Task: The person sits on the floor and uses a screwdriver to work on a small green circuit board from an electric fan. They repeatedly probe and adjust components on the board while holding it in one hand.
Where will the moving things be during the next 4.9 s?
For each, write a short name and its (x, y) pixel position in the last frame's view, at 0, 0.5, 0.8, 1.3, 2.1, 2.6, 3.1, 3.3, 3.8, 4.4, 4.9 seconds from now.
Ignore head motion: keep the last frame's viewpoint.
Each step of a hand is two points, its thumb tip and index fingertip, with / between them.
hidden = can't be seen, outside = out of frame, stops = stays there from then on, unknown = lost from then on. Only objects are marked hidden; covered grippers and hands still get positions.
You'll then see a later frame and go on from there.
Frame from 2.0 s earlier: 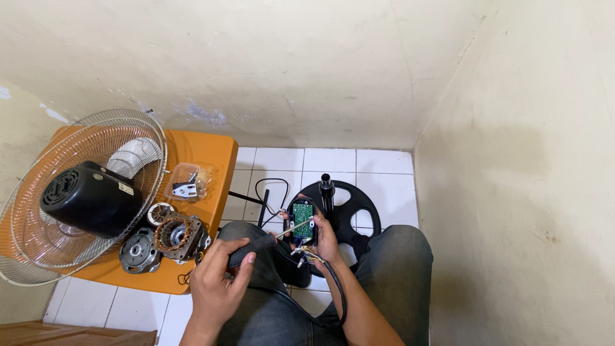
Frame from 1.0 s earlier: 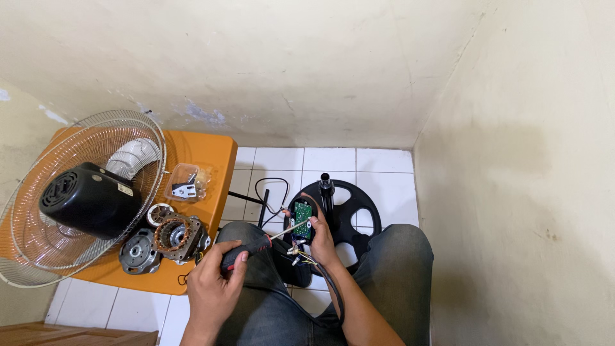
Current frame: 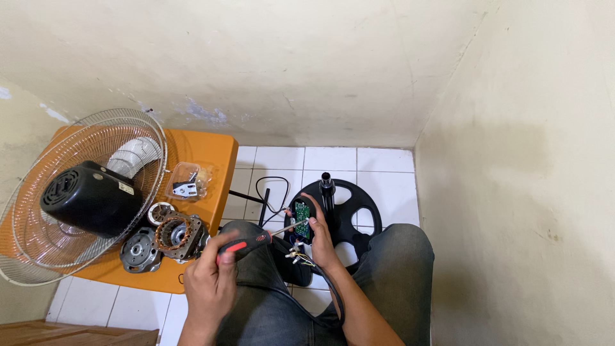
left hand: (232, 247)/(234, 234) (232, 244)/(224, 229) (235, 248)/(220, 226) (231, 244)/(225, 232) (249, 247)/(230, 239) (245, 245)/(233, 238) (250, 247)/(226, 234) (240, 245)/(228, 234) (237, 243)/(224, 222) stops
right hand: (311, 217)/(302, 194) (311, 219)/(303, 193) (310, 221)/(302, 194) (309, 221)/(301, 195) (294, 223)/(296, 197) (300, 226)/(299, 197) (300, 226)/(298, 198) (298, 227)/(296, 198) (301, 225)/(299, 199) stops

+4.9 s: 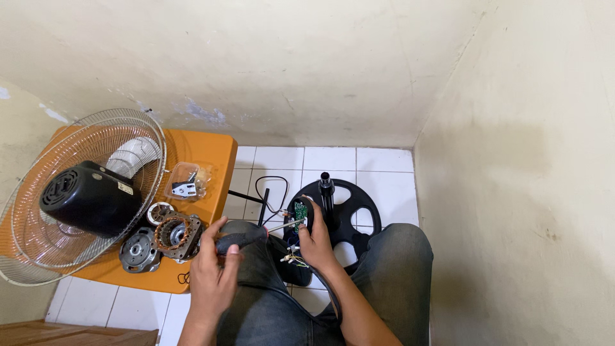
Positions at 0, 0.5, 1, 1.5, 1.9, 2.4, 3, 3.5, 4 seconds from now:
black and red screwdriver: (257, 234) (257, 238) (258, 240) (259, 239) (259, 242) (259, 247) (267, 244) (260, 249) (263, 248)
left hand: (233, 243)/(224, 222) (235, 240)/(234, 229) (242, 245)/(236, 242) (247, 249)/(241, 236) (248, 257)/(246, 240) (254, 256)/(255, 245) (262, 260)/(261, 242) (256, 261)/(257, 246) (258, 262)/(261, 237)
right hand: (304, 226)/(305, 198) (303, 229)/(302, 200) (301, 225)/(304, 198) (298, 225)/(301, 203) (302, 225)/(302, 201) (307, 213)/(296, 201) (314, 210)/(300, 198) (303, 217)/(290, 206) (306, 215)/(292, 204)

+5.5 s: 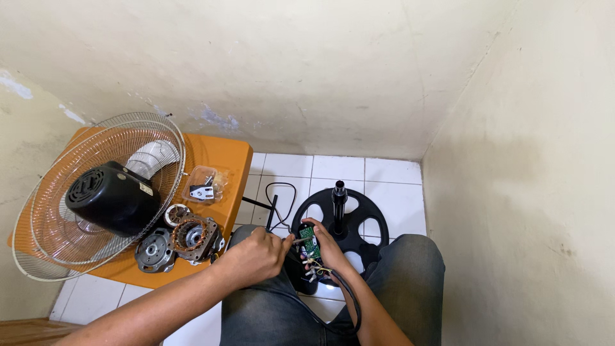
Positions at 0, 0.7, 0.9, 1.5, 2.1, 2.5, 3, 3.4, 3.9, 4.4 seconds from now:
black and red screwdriver: (287, 244) (290, 246) (288, 238) (286, 249) (280, 254) stops
green circuit board in black housing: (309, 242) (309, 246) (311, 235) (316, 229) (325, 226) stops
left hand: (271, 253)/(289, 235) (278, 255)/(294, 240) (269, 248)/(291, 232) (282, 263)/(286, 237) (275, 268)/(273, 247) (278, 269)/(275, 248) (274, 270)/(272, 249) stops
right hand: (316, 227)/(301, 222) (316, 228)/(300, 226) (319, 219)/(305, 212) (331, 215)/(318, 202) (340, 219)/(327, 200) stops

